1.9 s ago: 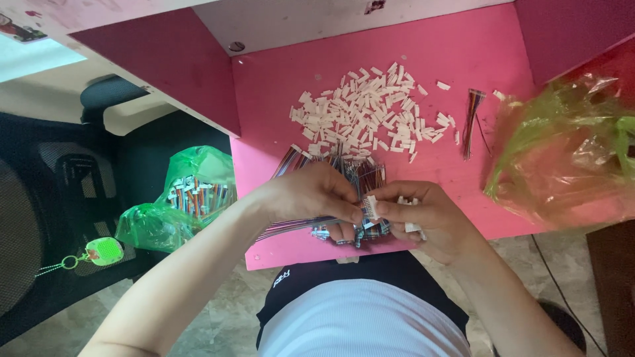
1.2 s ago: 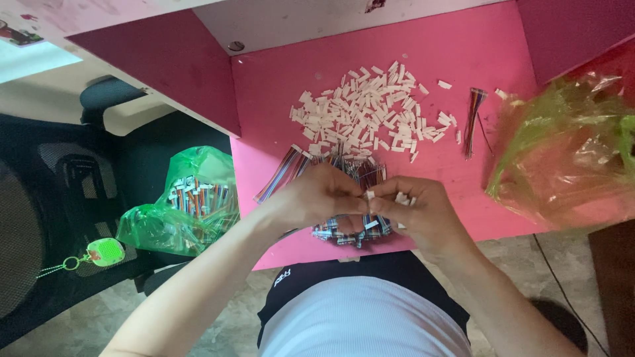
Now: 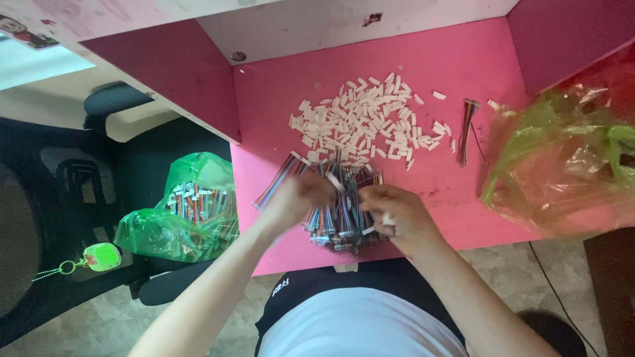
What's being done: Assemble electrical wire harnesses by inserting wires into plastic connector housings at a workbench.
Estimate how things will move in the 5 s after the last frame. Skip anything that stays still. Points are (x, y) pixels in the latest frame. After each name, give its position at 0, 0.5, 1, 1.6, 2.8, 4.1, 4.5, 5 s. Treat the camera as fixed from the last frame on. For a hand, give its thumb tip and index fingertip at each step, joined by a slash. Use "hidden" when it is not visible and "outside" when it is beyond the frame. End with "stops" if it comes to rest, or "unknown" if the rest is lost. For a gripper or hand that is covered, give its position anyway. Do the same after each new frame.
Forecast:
multicolored ribbon cable: (301, 206) (289, 190) stops
multicolored ribbon cable: hidden hidden (337, 193) (339, 203) (334, 235) (310, 235) stops
white plastic connector housing: (334, 181) (306, 163) stops
handful of white connector housings: (389, 220) (383, 234) (378, 247) (388, 237) hidden (409, 232) stops
left hand: (325, 191)/(327, 195) (332, 223)/(319, 223) (342, 217)/(334, 228) (325, 168)/(339, 168) (361, 206)/(371, 212) (356, 223)/(358, 231) stops
right hand: (366, 208)/(363, 202) (384, 190)/(372, 197) (349, 224)/(346, 233) (362, 241)/(366, 247) (380, 192)/(370, 192) (384, 213)/(370, 210) stops

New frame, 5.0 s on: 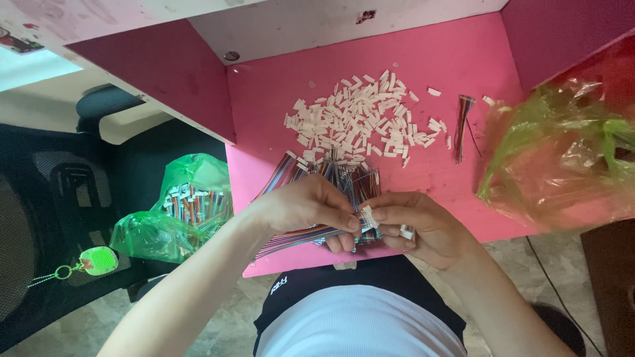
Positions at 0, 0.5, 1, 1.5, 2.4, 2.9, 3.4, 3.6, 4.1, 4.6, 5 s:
multicolored ribbon cable: (306, 235) (306, 237) (307, 236) (311, 230) (331, 212) (317, 213) (282, 194) stops
multicolored ribbon cable: hidden hidden hidden hidden hidden hidden hidden hidden (344, 197) (379, 202) (359, 184)
white plastic connector housing: (369, 216) (371, 217) (371, 218) (368, 206) (375, 203) (360, 199) (304, 162) stops
handful of white connector housings: (407, 232) (410, 233) (415, 235) (408, 209) (408, 213) (393, 217) (411, 211) (393, 230) (386, 249) (412, 261) (388, 258)
left hand: (356, 226)/(355, 235) (358, 226)/(355, 235) (357, 224)/(356, 232) (360, 221)/(356, 229) (364, 213)/(357, 226) (347, 213)/(337, 218) (309, 218)/(302, 214) (310, 226)/(304, 226) (341, 229)/(344, 218) (385, 230)/(397, 234) (365, 197)/(375, 202)
right hand: (382, 215)/(368, 210) (385, 214)/(370, 209) (384, 217)/(370, 209) (374, 215)/(366, 209) (378, 211)/(373, 207) (367, 205)/(363, 202) (406, 179)/(393, 192) (376, 200)/(366, 209) (361, 226)/(363, 235) (396, 232)/(390, 243) (377, 240)/(381, 256)

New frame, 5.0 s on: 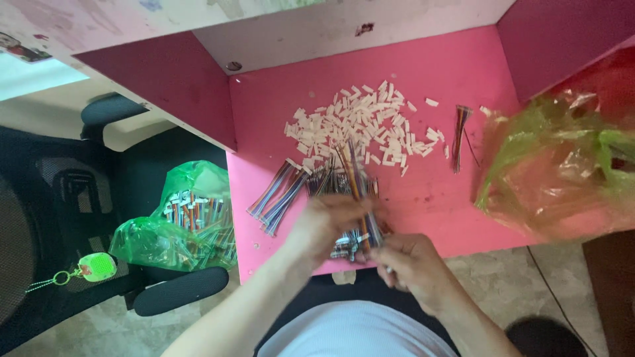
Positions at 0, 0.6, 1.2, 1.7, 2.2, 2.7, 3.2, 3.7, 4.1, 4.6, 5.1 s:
multicolored ribbon cable: (361, 194) (355, 248) (347, 249) (339, 247) (331, 245) (336, 253) (322, 249) (320, 244) stops
white plastic connector housing: hidden hidden hidden hidden (365, 206) (376, 224) (382, 228) (383, 225) (383, 224) (384, 228) (383, 222)
handful of white connector housings: (390, 268) (411, 226) (407, 232) (403, 232) (411, 234) (414, 253) (427, 245) stops
left hand: (367, 207)/(377, 212) (381, 225)/(385, 229) (374, 221)/(377, 226) (366, 217)/(375, 227) (356, 214)/(365, 223) (366, 233)/(377, 233) (366, 235)/(367, 243) (365, 235)/(368, 243) (368, 233)/(368, 241) stops
right hand: (379, 250)/(383, 265) (396, 198)/(390, 217) (395, 193)/(395, 231) (384, 195)/(369, 208) (405, 215)/(394, 212) (386, 228)/(371, 222) (394, 228)/(378, 223) (398, 226)/(381, 217) (398, 226)/(383, 214) (397, 228)/(380, 223) (394, 225)/(382, 216)

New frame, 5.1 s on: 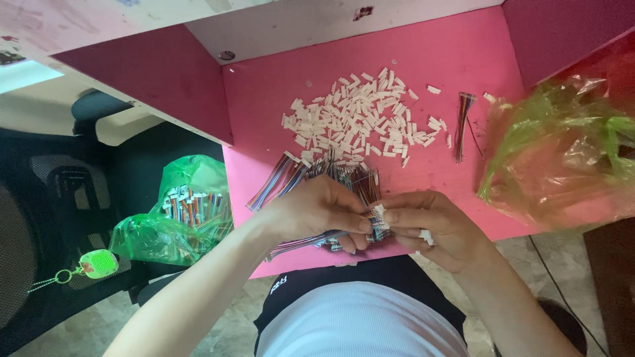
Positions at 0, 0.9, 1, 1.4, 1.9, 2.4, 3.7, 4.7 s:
multicolored ribbon cable: (317, 237) (319, 238) (320, 238) (320, 241) (318, 240) (309, 225) (272, 190) (272, 190)
multicolored ribbon cable: hidden hidden hidden hidden hidden hidden (330, 181) (332, 243)
white plastic connector housing: (380, 215) (384, 220) (383, 219) (375, 204) (367, 217) (363, 206) (292, 164) (292, 164)
handful of white connector housings: (426, 236) (432, 237) (431, 236) (410, 212) (400, 220) (397, 227) hidden (400, 244)
left hand: (367, 227)/(366, 234) (370, 228)/(368, 238) (370, 227)/(368, 238) (367, 223)/(366, 230) (358, 226)/(352, 239) (354, 219)/(344, 229) (344, 218)/(352, 222) (361, 215)/(359, 222)
right hand: (392, 217)/(379, 208) (400, 219)/(383, 209) (396, 220)/(379, 214) (380, 217)/(373, 205) (371, 225)/(365, 217) (369, 211)/(364, 209) (347, 230)/(342, 238) (374, 191)/(378, 210)

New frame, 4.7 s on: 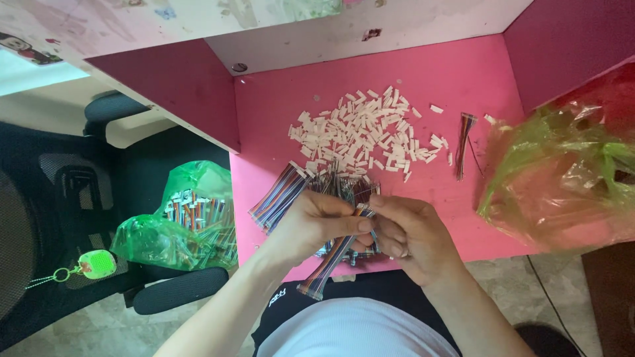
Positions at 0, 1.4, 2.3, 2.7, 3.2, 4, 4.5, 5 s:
multicolored ribbon cable: (337, 251) (324, 253) (314, 259) (309, 255) (308, 247) (312, 252) (315, 229) (311, 221)
white plastic connector housing: hidden (359, 206) (370, 233) (371, 235) (368, 233) (362, 233) (364, 220) (367, 220)
handful of white connector housings: (404, 254) (400, 243) (408, 248) (411, 249) (414, 250) (390, 233) (390, 221) (392, 228)
left hand: (367, 224)/(365, 231) (356, 219)/(360, 223) (358, 249)/(360, 256) (357, 244)/(358, 254) (357, 241)/(355, 248) (353, 240)/(349, 251) (351, 233)/(339, 244) (354, 239)/(345, 221)
right hand: (380, 201)/(383, 220) (390, 207)/(366, 210) (382, 229)/(368, 230) (385, 235)/(370, 228) (380, 231)/(368, 225) (368, 238)/(364, 230) (371, 226)/(365, 221) (375, 224)/(371, 222)

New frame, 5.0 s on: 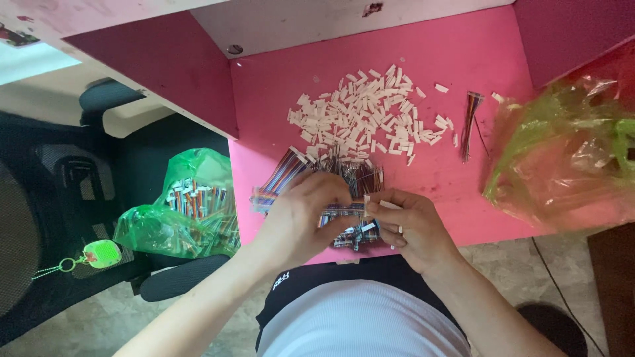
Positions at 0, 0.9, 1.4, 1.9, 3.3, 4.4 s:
multicolored ribbon cable: (310, 204) (261, 169) stops
multicolored ribbon cable: hidden hidden (366, 194) (378, 202) (348, 237) (347, 249)
white plastic connector housing: (367, 202) (292, 155) stops
handful of white connector housings: (393, 210) (414, 210) (390, 235) (432, 253) (423, 232) (409, 234)
left hand: (353, 222)/(343, 203) (349, 229)/(340, 199) (349, 223)/(339, 214) (335, 184)/(332, 187) (375, 206)/(381, 211) (376, 211)/(386, 223)
right hand: (375, 206)/(372, 205) (405, 183)/(395, 189) (373, 212)/(367, 219) (406, 233)/(399, 249) (398, 193)/(394, 215) (384, 189)/(369, 193)

